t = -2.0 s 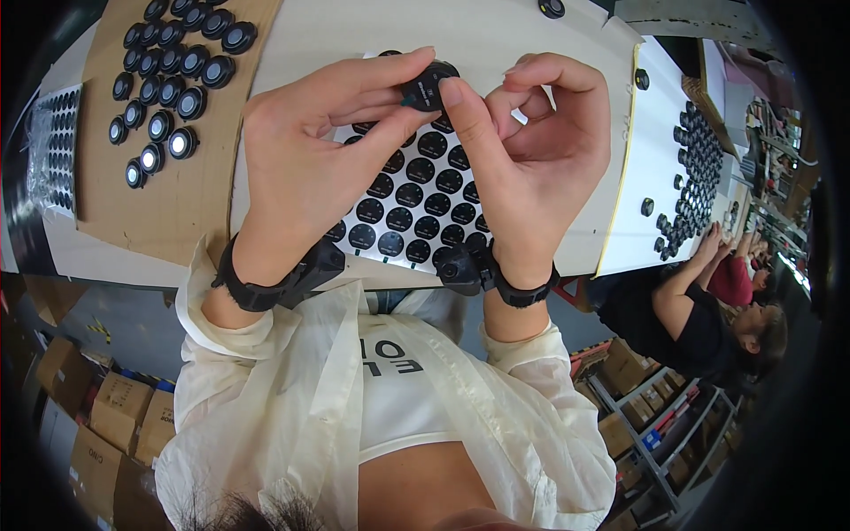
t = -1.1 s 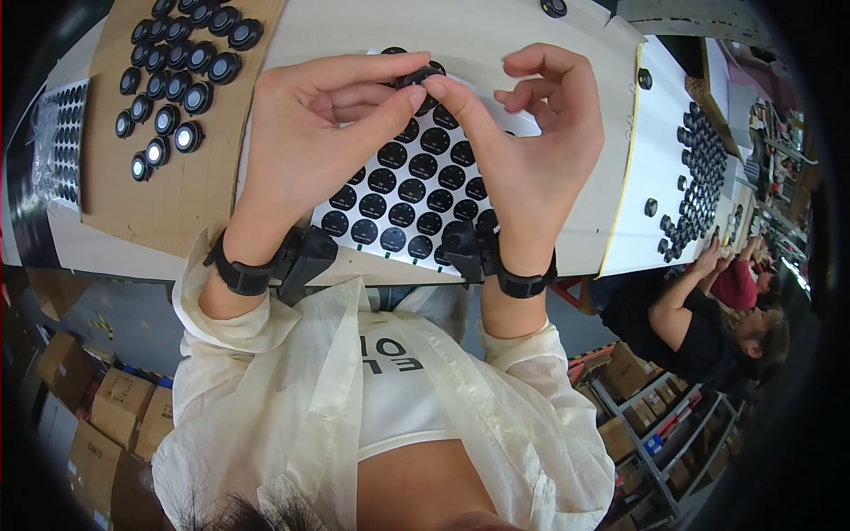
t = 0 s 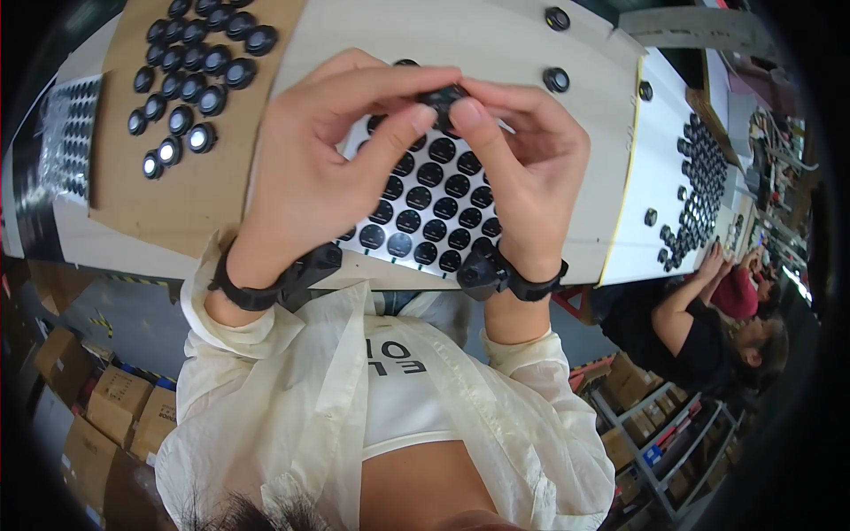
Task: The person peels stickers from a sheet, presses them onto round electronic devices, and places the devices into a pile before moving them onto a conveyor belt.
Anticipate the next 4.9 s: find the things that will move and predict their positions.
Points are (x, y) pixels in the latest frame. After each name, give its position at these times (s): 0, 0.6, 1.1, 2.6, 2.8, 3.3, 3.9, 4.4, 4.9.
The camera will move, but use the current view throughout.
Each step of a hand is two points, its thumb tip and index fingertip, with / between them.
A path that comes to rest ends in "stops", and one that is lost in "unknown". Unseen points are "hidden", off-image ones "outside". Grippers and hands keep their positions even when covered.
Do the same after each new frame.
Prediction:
round black device: (444, 105) (314, 162) (382, 179) hidden hidden hidden hidden hidden hidden
round black device: (556, 80) (556, 80) (556, 80) (556, 80) (556, 80) (556, 80) (560, 82) (471, 97) (455, 89)
round black sticker: hidden hidden hidden (461, 101) (498, 96) (623, 93) (646, 146) (488, 76) (469, 67)
round black sticker: hidden (421, 78) (421, 78) (421, 78) (421, 78) (558, 140) (620, 145) (476, 104) (457, 98)
left hand: (424, 120)/(443, 70) (298, 180)/(283, 102) (370, 217)/(343, 104) (406, 89)/(431, 43) (408, 87)/(428, 41) (412, 77)/(433, 48) (536, 84)/(553, 68) (443, 137)/(450, 72) (432, 124)/(437, 58)
right hand: (455, 116)/(467, 84) (390, 183)/(397, 112) (404, 185)/(392, 142) (473, 93)/(481, 15) (511, 69)/(576, 5) (602, 144)/(672, 90) (637, 153)/(671, 132) (515, 109)/(560, 59) (489, 101)/(536, 59)

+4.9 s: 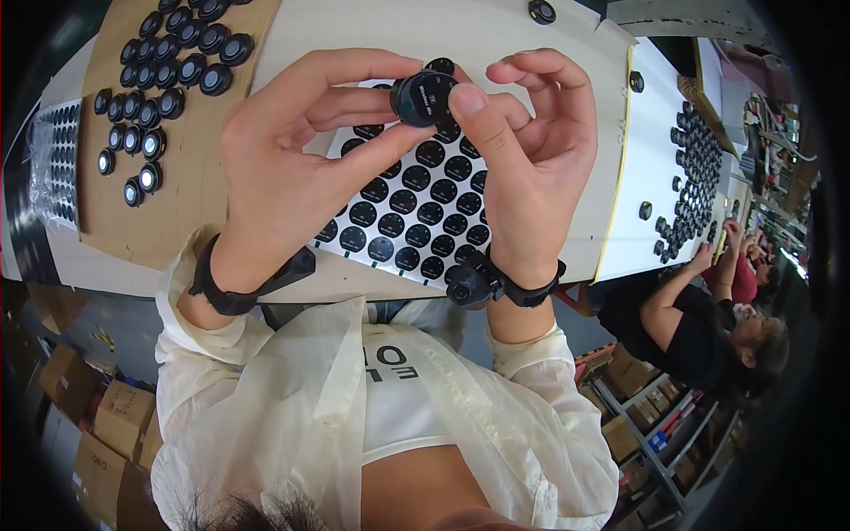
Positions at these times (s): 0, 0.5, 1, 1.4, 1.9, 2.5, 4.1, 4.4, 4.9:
round black device: (416, 100) (414, 96) (411, 87) (416, 82) (376, 101) hidden (203, 117) stops
round black device: (542, 12) (542, 12) (542, 12) (542, 12) (542, 12) (542, 12) (440, 115) (428, 111) (420, 102)
round black sticker: (440, 66) (433, 69) (452, 58) (514, 80) (565, 92) (609, 106) (448, 113) (429, 110) (419, 98)
round black sticker: (433, 97) (422, 96) (413, 86) hidden hidden hidden hidden hidden hidden
left hand: (403, 131)/(403, 59) (402, 124)/(400, 58) (397, 117)/(402, 67) (392, 103)/(401, 67) (338, 128)/(349, 93) (385, 20)/(400, 1) (423, 143)/(440, 74) (408, 137)/(426, 74) (407, 122)/(419, 77)
right hand: (463, 102)/(514, 52) (453, 103)/(502, 55) (432, 102)/(486, 62) (453, 90)/(518, 54) (450, 105)/(498, 44) (637, 106)/(658, 104) (472, 115)/(551, 62) (448, 112)/(522, 53) (464, 94)/(526, 43)

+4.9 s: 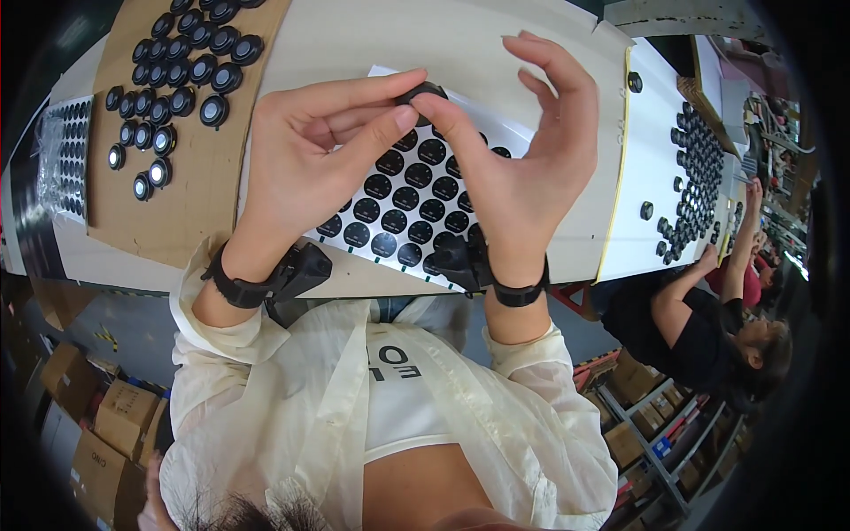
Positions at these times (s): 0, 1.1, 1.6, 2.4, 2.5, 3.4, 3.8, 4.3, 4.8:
round black device: (421, 97) (190, 157) stops
bunch of round black devices: hidden hidden (670, 185) (629, 187) (617, 170) (606, 129) (587, 130) (567, 106) (546, 78)
left hand: (410, 117)/(420, 75) (206, 193)/(214, 159) (301, 199)/(364, 144) (337, 227)/(395, 164) (338, 226)/(394, 162) (369, 264)/(403, 184) (364, 273)/(390, 192) (358, 288)/(376, 209) (364, 289)/(379, 207)
right hand: (464, 91)/(520, 40) (580, 174)/(600, 130) (609, 189)/(645, 174) (621, 195)/(652, 176) (612, 192)/(642, 162) (619, 130)/(641, 102) (610, 237)/(661, 170) (545, 196)/(596, 109) (633, 88)/(658, 60)

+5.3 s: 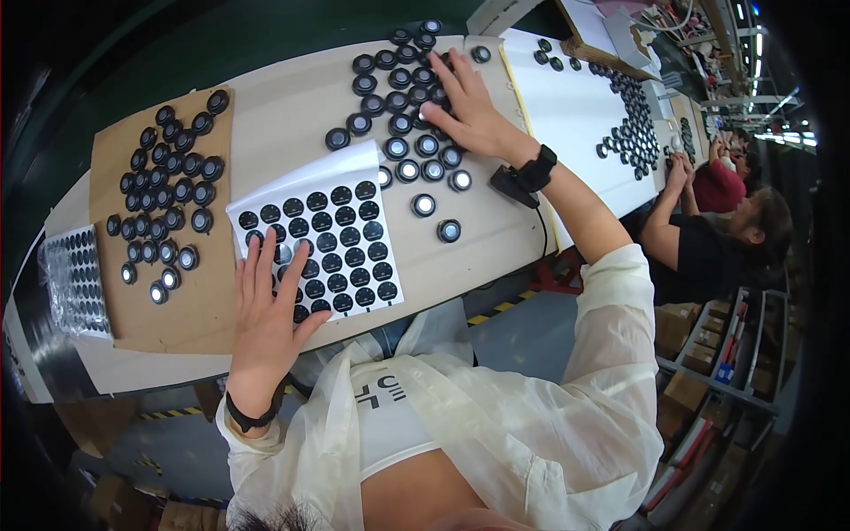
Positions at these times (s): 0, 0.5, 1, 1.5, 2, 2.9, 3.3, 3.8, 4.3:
round black device: hidden hidden hidden hidden hidden hidden hidden (392, 211) (426, 203)
sheet of round black stickers: (320, 240) (320, 240) (329, 235) (320, 225) (317, 238) (315, 251) (316, 258) (317, 248) (317, 248)
round black sticker: hidden hidden (368, 175) (383, 151) (380, 172) (369, 155) (346, 143) (475, 75) (457, 69)
round black sticker: hidden hidden (342, 181) (348, 158) (350, 178) (364, 214) hidden hidden hidden
round black sticker: hidden hidden (317, 187) (314, 168) (323, 183) (339, 206) (347, 204) (454, 112) (450, 111)
bunch of round black devices: (409, 109) (404, 116) (377, 94) stops
left hand: (321, 313)/(303, 248) (317, 311)/(306, 243) (261, 221)/(266, 153) (238, 213)/(229, 211) (250, 220)/(239, 217) (255, 216)/(243, 215) (270, 224)/(258, 218) (242, 211)/(233, 193) (403, 214)/(413, 192)
right hand: (434, 103)/(442, 54) (414, 86)/(411, 39) (371, 194)/(326, 142) (384, 164)/(369, 100) (397, 163)/(354, 100) (391, 208)/(365, 102) (375, 200)/(344, 112) (465, 152)/(482, 76) (462, 126)/(489, 56)

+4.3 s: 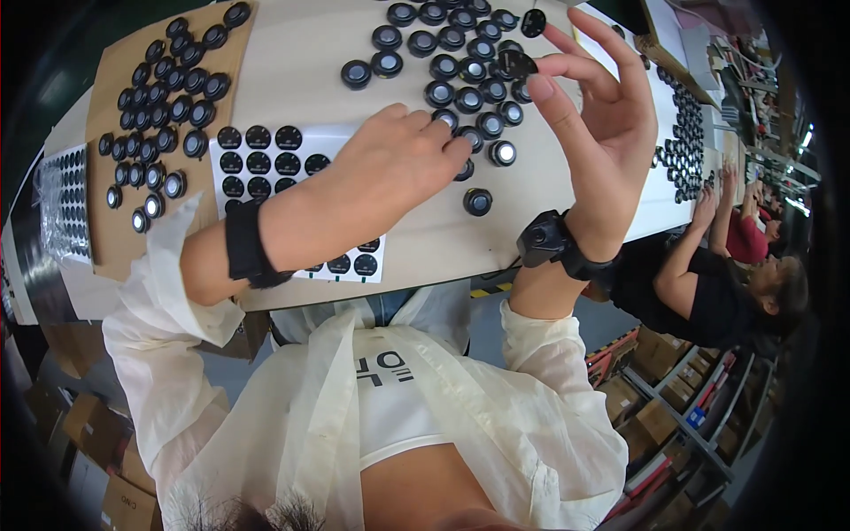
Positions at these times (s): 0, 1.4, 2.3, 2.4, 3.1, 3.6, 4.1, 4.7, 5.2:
round black device: (461, 167) (351, 99) (347, 99) (346, 97) (339, 95) (198, 155) hidden hidden hidden
round black device: (356, 74) (356, 74) (356, 74) (356, 74) (356, 74) (356, 74) (356, 74) (323, 114) (350, 116)
round black sticker: (533, 23) (371, 64) (368, 74) (369, 72) (370, 46) (456, 46) (480, 49) (377, 78) (366, 80)
round black sticker: hidden hidden hidden hidden hidden hidden (495, 51) (399, 111) (369, 115)
round black sticker: (518, 65) (371, 108) (361, 108) (359, 106) (352, 104) hidden hidden hidden hidden
left hand: (429, 172)/(445, 150) (354, 142)/(345, 80) (346, 133)/(340, 83) (345, 131)/(338, 83) (331, 123)/(330, 89) (204, 184)/(204, 166) (329, 90)/(322, 59) (324, 147)/(323, 90) (341, 146)/(332, 85)
right hand: (530, 87)/(580, 17) (387, 98)/(416, 50) (375, 106)/(417, 73) (373, 107)/(420, 82) (366, 106)/(413, 53) (454, 67)/(501, 21) (500, 54)/(533, 26) (417, 100)/(460, 40) (385, 109)/(421, 48)

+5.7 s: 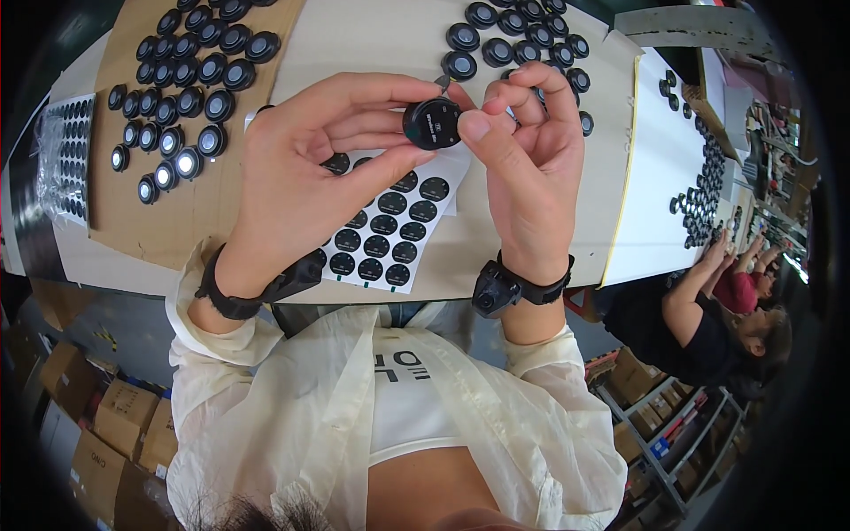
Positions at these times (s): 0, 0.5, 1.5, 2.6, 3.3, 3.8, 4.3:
round black device: (429, 123) (423, 117) (226, 184) hidden hidden hidden hidden
round black device: (460, 65) (460, 65) (460, 65) (478, 103) (426, 133) (428, 132) (420, 124)
round black sticker: (442, 82) (449, 79) (549, 78) (558, 109) (445, 134) (439, 132) (450, 130)
left hand: (410, 153)/(419, 87) (405, 148)/(412, 85) (225, 215)/(228, 197) (439, 120)/(487, 77) (406, 159)/(422, 96) (410, 159)/(424, 98) (399, 155)/(407, 89)
right hand: (467, 129)/(510, 73) (447, 124)/(498, 79) (573, 100)/(618, 78) (579, 120)/(625, 95) (471, 137)/(525, 77) (467, 134)/(520, 78) (478, 131)/(530, 81)

